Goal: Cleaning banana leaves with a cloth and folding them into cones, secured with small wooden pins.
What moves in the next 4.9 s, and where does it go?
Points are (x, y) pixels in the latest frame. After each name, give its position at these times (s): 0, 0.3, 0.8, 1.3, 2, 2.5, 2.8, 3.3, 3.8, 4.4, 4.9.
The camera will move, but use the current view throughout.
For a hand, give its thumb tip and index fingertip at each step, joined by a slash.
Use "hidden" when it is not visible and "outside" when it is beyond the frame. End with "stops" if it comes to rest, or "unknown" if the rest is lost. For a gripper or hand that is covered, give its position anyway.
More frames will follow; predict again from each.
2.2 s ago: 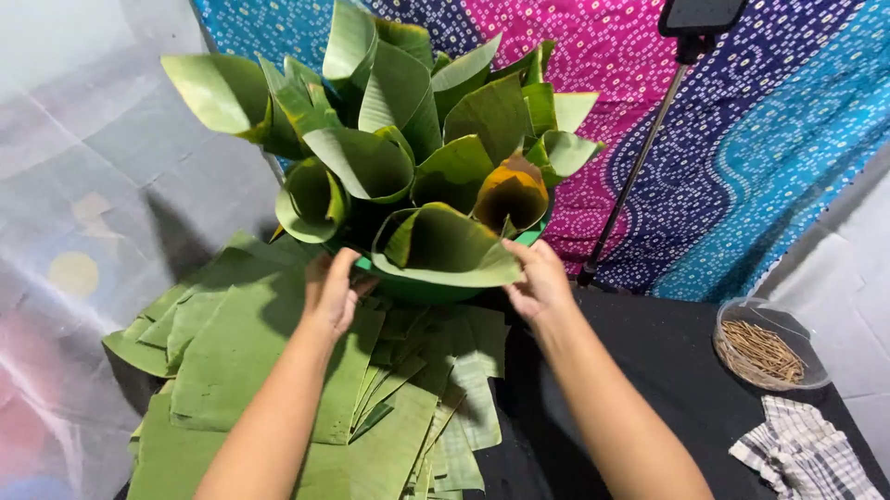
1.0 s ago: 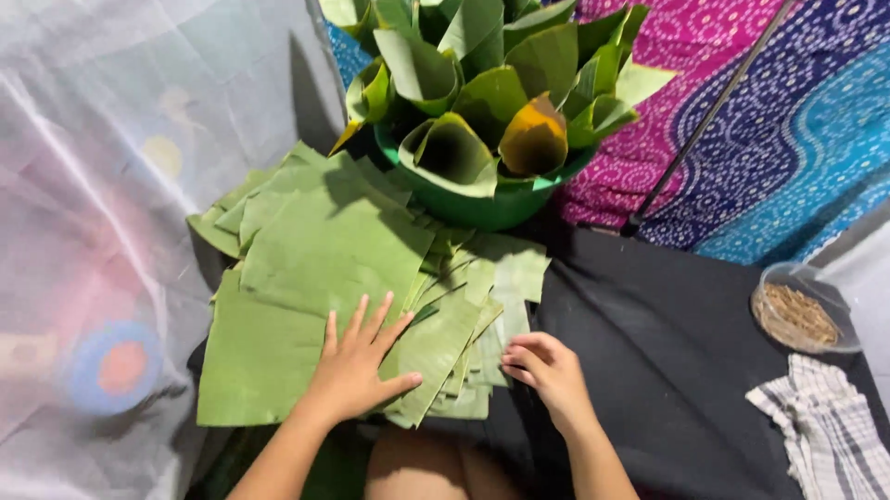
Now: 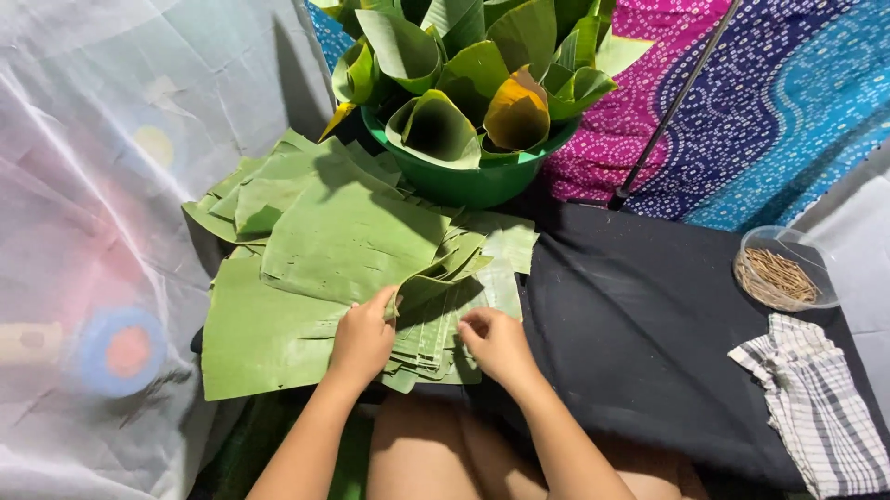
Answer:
long ribbed banana leaf: (434, 331) (429, 329) (465, 314) (629, 358) (641, 356) (719, 347) (558, 248) (332, 262) (331, 264) (342, 261) (342, 261)
smooth banana leaf with a dark glossy side: (499, 287) (499, 287) (499, 287) (499, 287) (499, 287) (499, 287) (499, 282) (497, 274) (507, 270) (662, 339) (653, 341)
white checkered cloth: (814, 403) (814, 403) (814, 403) (814, 403) (814, 403) (814, 403) (814, 403) (814, 403) (814, 403) (801, 375) (848, 390)
left hand: (382, 318)/(399, 294) (389, 309)/(399, 294) (373, 328)/(394, 298) (486, 393)/(488, 337) (540, 375)/(522, 331) (601, 371)/(531, 305) (451, 279)/(440, 237) (351, 267)/(347, 251) (400, 283)/(388, 255) (510, 335)/(514, 320) (552, 370)/(539, 363)
right hand: (462, 329)/(462, 327) (432, 341)/(447, 348) (515, 321)/(514, 327) (799, 399)/(801, 400) (771, 400)/(795, 381) (889, 407)/outside (702, 320)/(701, 302) (507, 286)/(516, 283) (525, 294)/(527, 298) (787, 386)/(788, 372) outside

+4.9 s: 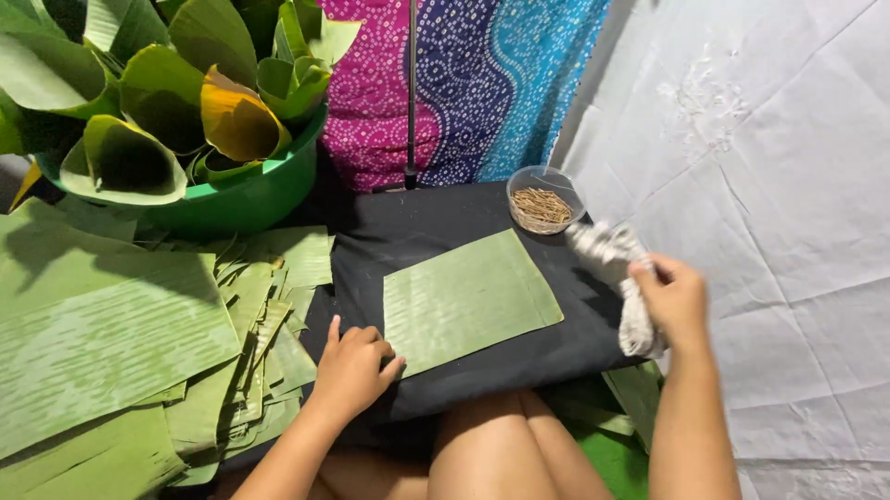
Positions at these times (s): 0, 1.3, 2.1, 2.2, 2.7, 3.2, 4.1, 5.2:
smooth banana leaf with a dark glossy side: (467, 300) (507, 290) (472, 297) (475, 292) (494, 304) (471, 318) (485, 310) (455, 331)
white checkered cloth: (620, 278) (443, 314) (603, 282) (603, 282) (600, 278) (598, 275) (416, 333) (538, 292)
left hand: (398, 361)/(386, 361) (408, 378)/(401, 339) (408, 376)/(407, 344) (402, 353)/(401, 349) (365, 282)/(379, 273) (402, 366)/(373, 329) (395, 389)/(365, 349) (411, 385)/(367, 337)
right hand: (637, 271)/(645, 260) (410, 319)/(411, 284) (539, 346)/(520, 306) (534, 349)/(513, 313) (557, 241)/(566, 230) (583, 285)/(588, 264) (393, 349)/(382, 316) (510, 300)/(509, 266)

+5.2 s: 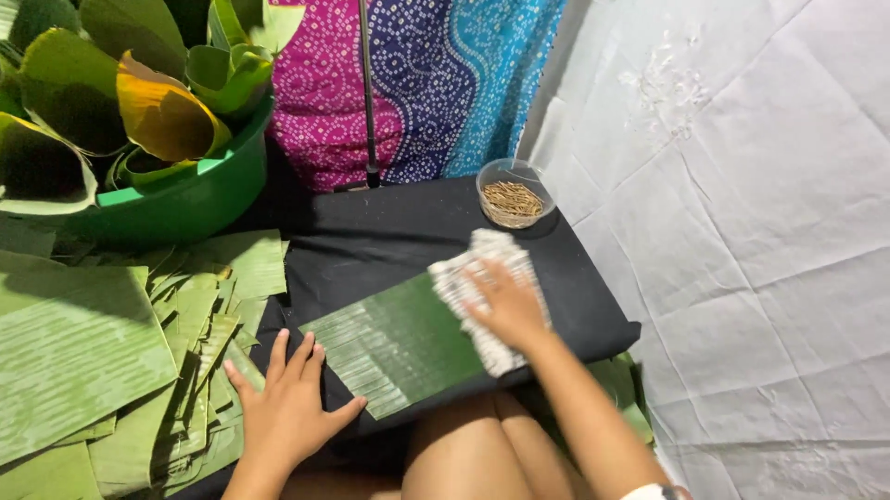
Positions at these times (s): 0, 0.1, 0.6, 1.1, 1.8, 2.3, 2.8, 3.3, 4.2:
smooth banana leaf with a dark glossy side: (406, 343) (417, 336) (417, 339) (419, 340) (436, 325) (406, 348) (408, 331) (409, 368) (392, 335)
white checkered cloth: (489, 299) (523, 289) (546, 293) stops
left hand: (361, 402)/(313, 353) (363, 402)/(314, 353) (353, 388)/(317, 348) (317, 381)/(311, 347) (377, 371)/(369, 336) (314, 402)/(328, 353) (308, 336)/(319, 312) (323, 425)/(369, 357) (268, 352)/(263, 313)
right hand: (466, 306)/(465, 270) (507, 289)/(506, 261) (397, 438)/(390, 379) (407, 397)/(412, 396) (515, 341)/(516, 331) (483, 323)/(488, 280) (451, 315)/(444, 310) (518, 239)/(480, 291) (436, 389)/(427, 386)

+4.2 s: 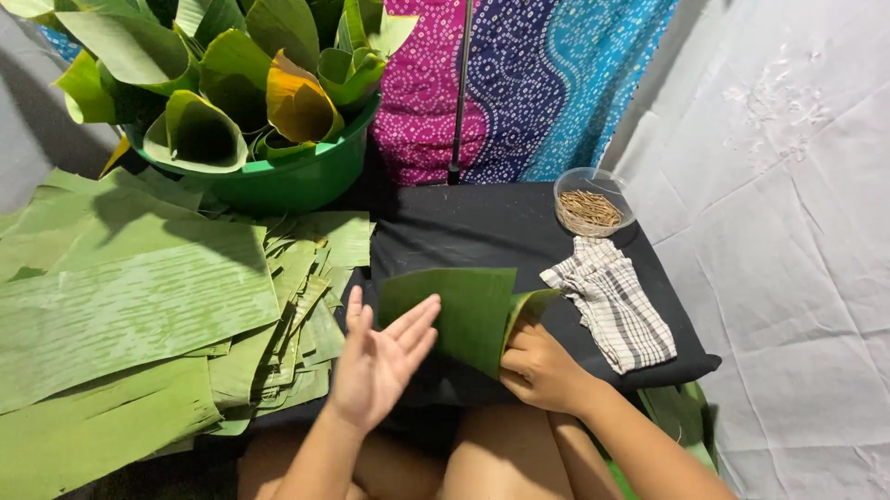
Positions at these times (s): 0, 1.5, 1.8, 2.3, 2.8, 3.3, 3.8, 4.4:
smooth banana leaf with a dark glossy side: (466, 317) (488, 343) (494, 337) (503, 349) (519, 319) (520, 187) (529, 195) (529, 192)
left hand: (365, 312)/(359, 279) (467, 374)/(475, 390) (454, 363)/(501, 379) (467, 366)/(497, 358) (491, 370)/(500, 379) (519, 218)/(540, 225) (533, 223)/(548, 226) (533, 220)/(549, 223)
right hand: (503, 373)/(495, 369) (521, 378)/(497, 329) (522, 367)/(506, 314) (527, 389)/(507, 316) (540, 356)/(524, 286) (608, 215)/(605, 207) (577, 227)/(576, 226) (584, 191)/(590, 183)

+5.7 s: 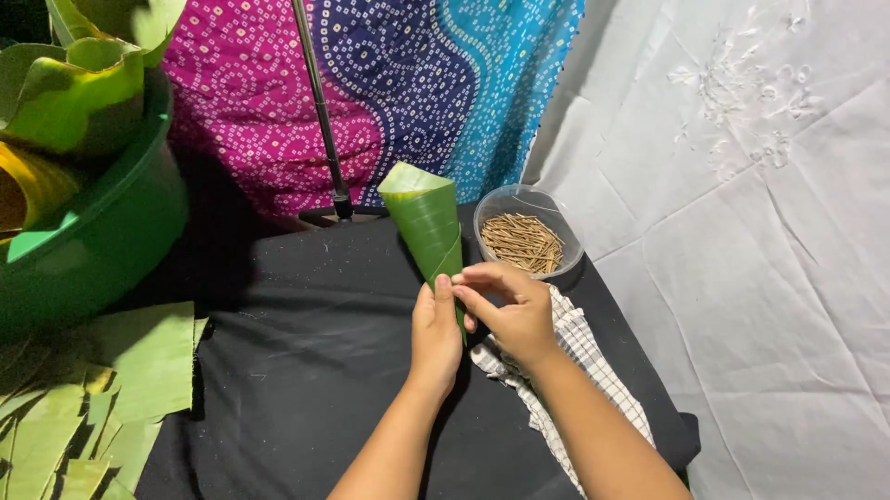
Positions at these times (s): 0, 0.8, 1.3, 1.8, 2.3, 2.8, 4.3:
smooth banana leaf with a dark glossy side: (427, 229) (426, 225) (431, 221) (432, 221) (443, 214) (453, 219) (485, 249)
small wooden pin: (453, 282) (457, 276) (456, 280) (457, 279) (467, 271) (465, 276) hidden
left hand: (440, 272)/(467, 286) (427, 274)/(460, 284) (433, 275)/(461, 290) (432, 272)/(461, 291) (438, 280)/(463, 274) (445, 283)/(468, 272) (454, 305)/(418, 248)
right hand: (456, 286)/(463, 273) (461, 277)/(465, 279) (461, 280)/(464, 285) (456, 281)/(462, 282) (479, 267)/(475, 271) (477, 268)/(474, 274) (458, 309)/(506, 230)

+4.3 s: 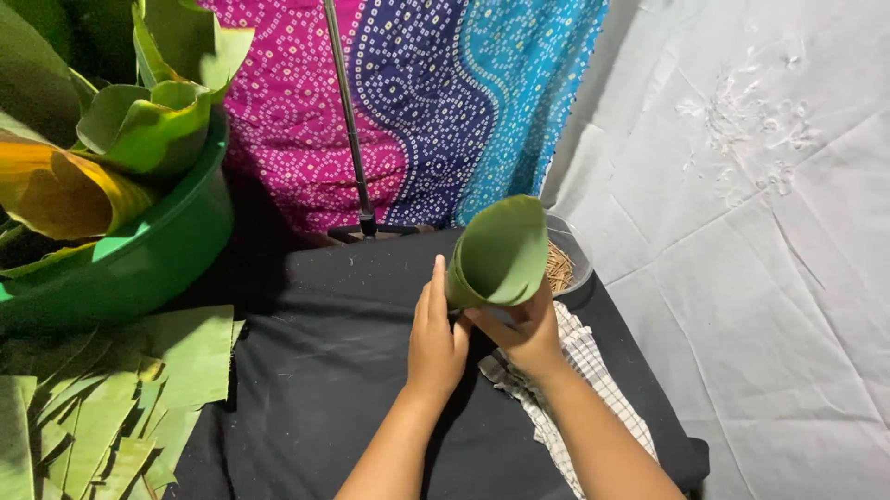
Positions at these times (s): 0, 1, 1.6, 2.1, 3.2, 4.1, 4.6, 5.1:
smooth banana leaf with a dark glossy side: (498, 261) (502, 288) (317, 440) (252, 489) (295, 394) (40, 196) stops
left hand: (468, 312)/(436, 258) (470, 348)/(431, 305) outside/(346, 430) outside/(228, 471) (57, 444)/(58, 424) outside outside/(148, 471) outside/(129, 482)
right hand: (472, 317)/(519, 243) (481, 320)/(520, 268) (334, 495)/(362, 390) outside (362, 396)/(370, 341) (127, 245)/(142, 228) (207, 433)/(219, 422) (221, 415)/(221, 429)

